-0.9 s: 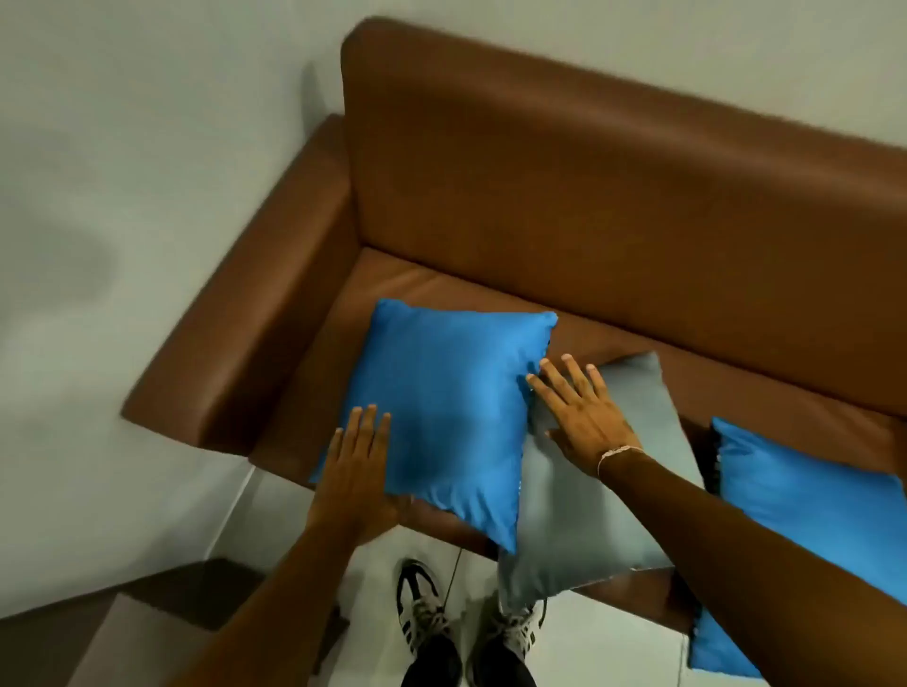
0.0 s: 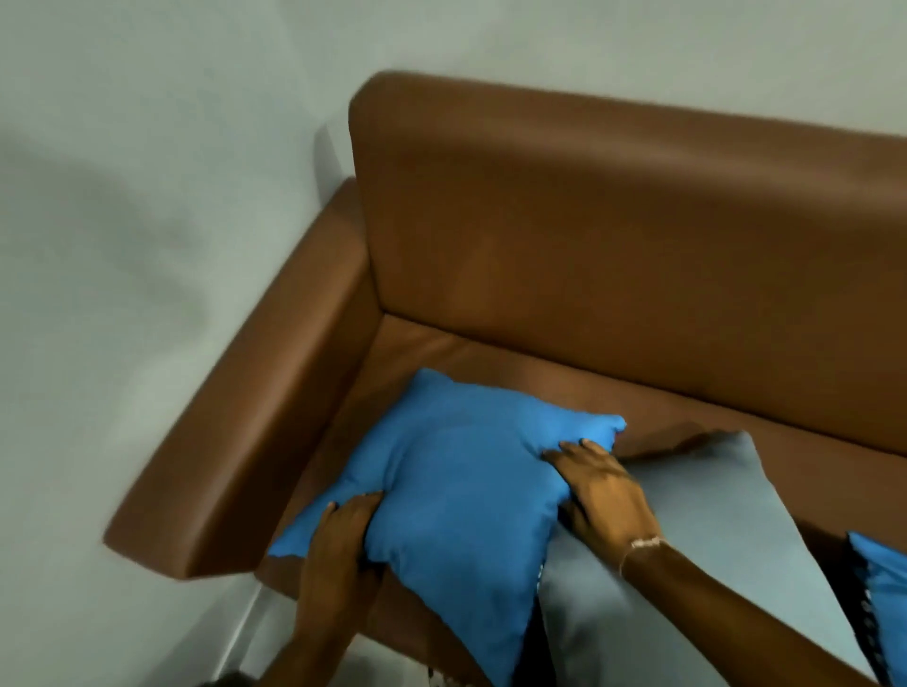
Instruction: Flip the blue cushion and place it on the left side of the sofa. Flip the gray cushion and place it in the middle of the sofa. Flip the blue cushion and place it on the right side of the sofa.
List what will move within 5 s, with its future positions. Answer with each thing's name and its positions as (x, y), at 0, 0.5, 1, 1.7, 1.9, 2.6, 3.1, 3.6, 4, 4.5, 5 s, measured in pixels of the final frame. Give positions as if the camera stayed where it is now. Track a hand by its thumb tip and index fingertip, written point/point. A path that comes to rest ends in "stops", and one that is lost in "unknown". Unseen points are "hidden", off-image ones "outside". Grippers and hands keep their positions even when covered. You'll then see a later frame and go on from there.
blue cushion with navy fan-patterned side: (461, 496) (444, 276) (443, 280) (397, 270) stops
gray cushion with cream floral side: (694, 574) (694, 574) (694, 574) (694, 574) (631, 587) (726, 488) (743, 339) (769, 354) stops
blue cushion with navy fan-patterned side: (882, 602) (882, 602) (882, 602) (882, 602) (882, 602) (882, 602) (882, 602) (882, 602) (882, 602) outside outside
left hand: (384, 543)/(389, 503) (370, 220)/(371, 223) (357, 212)/(356, 201) (519, 670)/(577, 584) (538, 604)/(589, 544) (604, 420)/(616, 394) (716, 268)/(689, 265) (740, 289)/(721, 244) (891, 679)/outside (839, 666)/outside outside
right hand: (566, 506)/(543, 458) (537, 241)/(539, 268) (512, 230)/(529, 245) outside outside/(741, 682) outside (900, 309)/(886, 317) outside outside outside outside

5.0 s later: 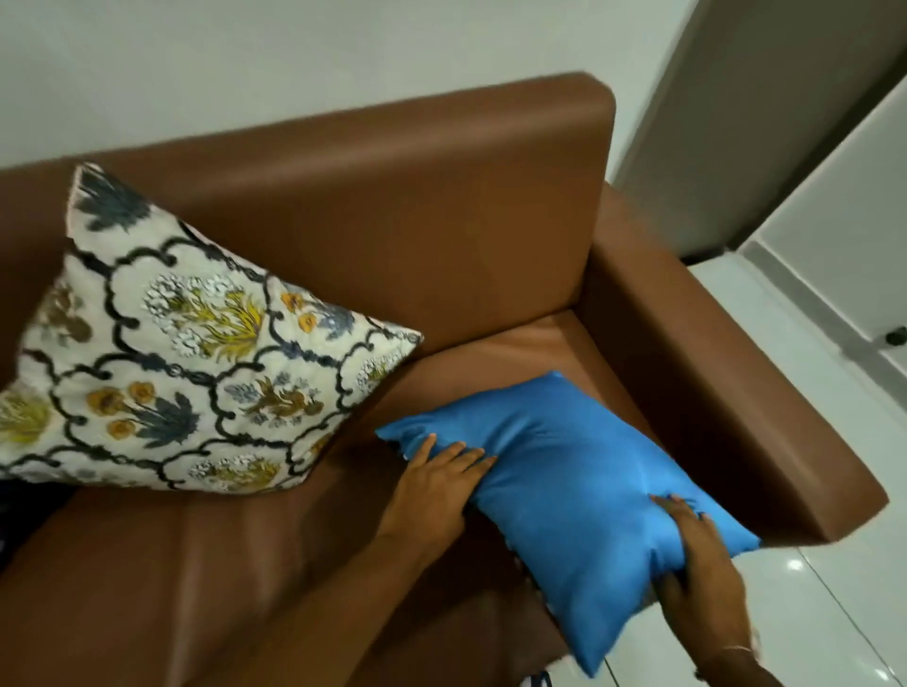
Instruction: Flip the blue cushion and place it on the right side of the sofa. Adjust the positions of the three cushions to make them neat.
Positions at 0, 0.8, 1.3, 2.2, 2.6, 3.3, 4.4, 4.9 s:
blue cushion with navy fan-patterned side: (21, 517) (21, 517) (21, 517) outside outside stops
gray cushion with cream floral side: (191, 361) (191, 361) (191, 361) (191, 361) (191, 361) (191, 361) (228, 360) (181, 379)
blue cushion with navy fan-patterned side: (574, 503) (526, 301) stops
left hand: (451, 492)/(491, 445) (478, 227)/(462, 252) (444, 212)/(416, 194) outside outside outside (169, 413)/(84, 369) (405, 322)/(362, 241)
right hand: (662, 558)/(657, 497) (582, 203)/(580, 210) (603, 154)/(611, 148) outside outside outside (339, 361)/(335, 321) (525, 221)/(560, 161)

